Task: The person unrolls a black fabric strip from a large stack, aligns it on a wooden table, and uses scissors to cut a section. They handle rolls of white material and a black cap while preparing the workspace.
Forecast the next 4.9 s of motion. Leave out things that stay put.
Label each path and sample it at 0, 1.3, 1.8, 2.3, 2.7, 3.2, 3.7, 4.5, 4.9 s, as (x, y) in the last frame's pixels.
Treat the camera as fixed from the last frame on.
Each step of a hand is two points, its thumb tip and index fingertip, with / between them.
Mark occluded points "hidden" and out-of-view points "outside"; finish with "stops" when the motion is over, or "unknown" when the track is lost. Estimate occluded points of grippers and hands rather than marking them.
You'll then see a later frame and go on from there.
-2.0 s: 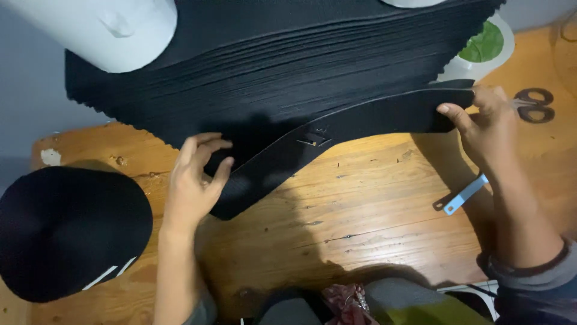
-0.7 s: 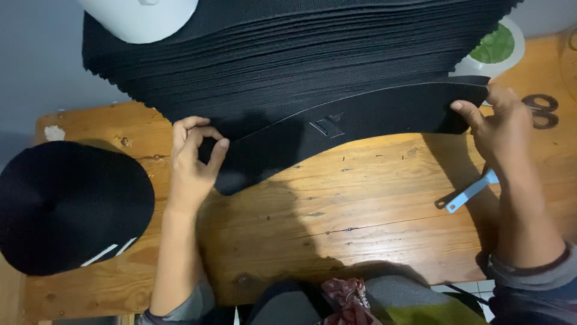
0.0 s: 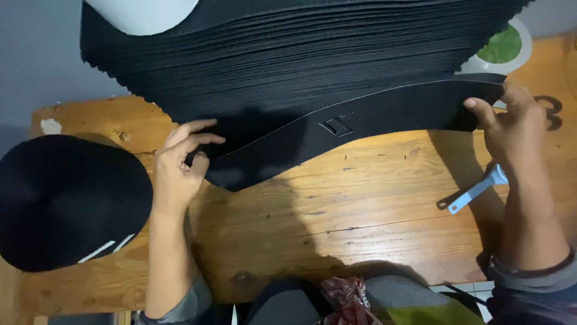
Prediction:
black fabric strip with logo: (341, 122) (339, 117) (340, 126) (336, 126) (335, 124) (330, 122) stops
left hand: (198, 161)/(220, 142) (202, 136)/(196, 133) (211, 140)/(203, 134) (205, 135)/(199, 130) (202, 134)/(197, 129) (199, 134)/(192, 128) (194, 134)/(189, 129) (189, 134)/(190, 126) (189, 134)/(188, 126)
right hand: (471, 100)/(483, 93) (481, 94)/(494, 91) (469, 122)/(477, 80) (464, 113)/(477, 104) (462, 114)/(474, 107) (459, 114)/(472, 105) (453, 116)/(470, 110) (451, 115)/(459, 113) (455, 112)/(461, 106)

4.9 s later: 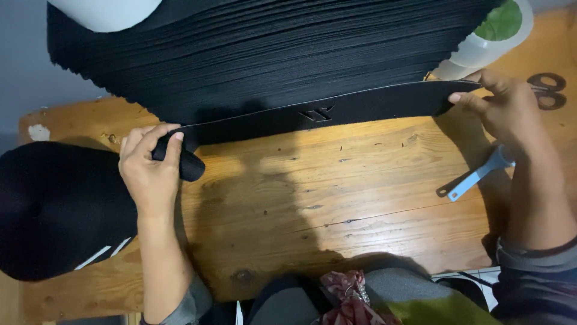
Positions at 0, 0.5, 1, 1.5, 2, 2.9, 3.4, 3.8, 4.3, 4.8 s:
right hand: (452, 97)/(459, 90) (450, 96)/(464, 90) (455, 93)/(462, 91) (456, 93)/(462, 84) (460, 89)/(466, 85) (463, 86)/(473, 81) (461, 88)/(468, 82) (458, 87)/(467, 81) (454, 90)/(466, 90) (459, 92)/(474, 97)

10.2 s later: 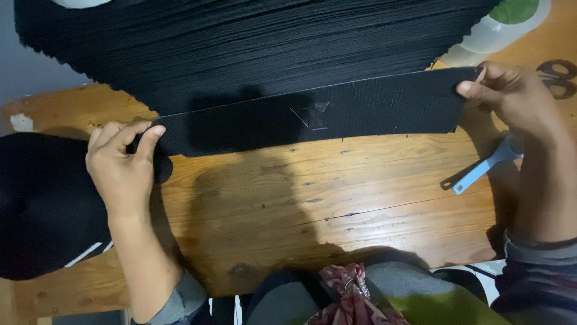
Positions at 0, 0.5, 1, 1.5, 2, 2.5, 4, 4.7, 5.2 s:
black fabric strip with logo: (312, 115) (309, 120) (318, 120) (318, 121) (318, 122) (317, 124) (323, 142) (319, 142) (309, 147)
left hand: (159, 127)/(150, 125) (157, 129)/(149, 130) (171, 135)/(165, 134) (173, 139)/(167, 124) (173, 137)/(169, 127) (170, 136)/(167, 128) (195, 154)/(197, 144) (292, 158)/(304, 135) (405, 149)/(416, 109)
right hand: (459, 87)/(476, 99) (454, 93)/(470, 101) (463, 87)/(482, 99) (462, 89)/(481, 100) (461, 90)/(481, 99) (460, 92)/(479, 99) (451, 102)/(467, 98) (439, 105)/(450, 92) (429, 107)/(441, 97)

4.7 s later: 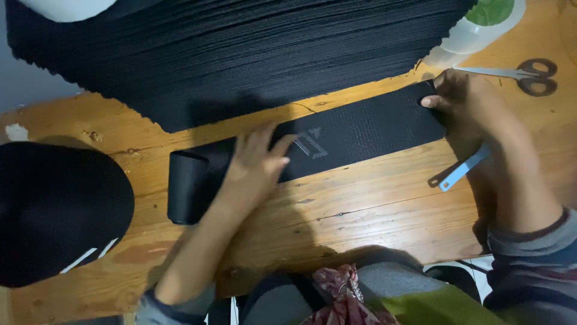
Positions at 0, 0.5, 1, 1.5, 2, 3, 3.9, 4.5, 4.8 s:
black fabric strip with logo: (309, 144) (299, 149) (300, 149) (299, 149) (299, 149) (299, 148) (299, 148) (294, 149) (292, 149)
clear tape roll with green core: (490, 16) (490, 16) (490, 16) (490, 16) (500, 29) (507, 85) (424, 116) (413, 118) (412, 124)
left hand: (283, 161)/(293, 138) (393, 149)/(401, 110) (392, 147)/(401, 113) (391, 146)/(402, 113) (393, 146)/(402, 112) (393, 146)/(400, 113) (392, 163)/(389, 78) (389, 168)/(388, 78) (376, 142)/(380, 77)
right hand: (425, 106)/(435, 93) (414, 108)/(425, 98) (470, 59)/(469, 63) (470, 59)/(499, 19) (482, 56)/(523, 34) (514, 115)/(505, 68) (453, 148)/(454, 126) (439, 154)/(431, 126) (403, 154)/(404, 116)

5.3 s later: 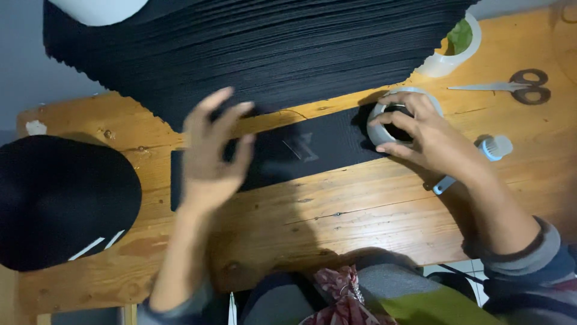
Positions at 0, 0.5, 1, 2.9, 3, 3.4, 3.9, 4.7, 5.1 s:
black fabric strip with logo: (298, 150) (310, 147) (353, 134) (335, 142) (335, 141) (325, 145) (323, 144) (317, 143) (332, 137)
clear tape roll with green core: (403, 121) (414, 116) (472, 95) (459, 97) stops
black-handled scissors: (508, 87) (508, 87) (508, 87) hidden hidden (307, 143) (317, 138) (323, 142) (163, 168)
left hand: (247, 137)/(248, 108) (216, 169)/(201, 139) (253, 152)/(233, 139) (232, 157)/(235, 148) (237, 160)/(234, 150) (228, 158)/(221, 142) (225, 158)/(223, 141) (215, 161)/(224, 151) (226, 159)/(226, 155)
right hand: (379, 149)/(374, 125) (395, 144)/(392, 120) (465, 119)/(452, 98) unknown

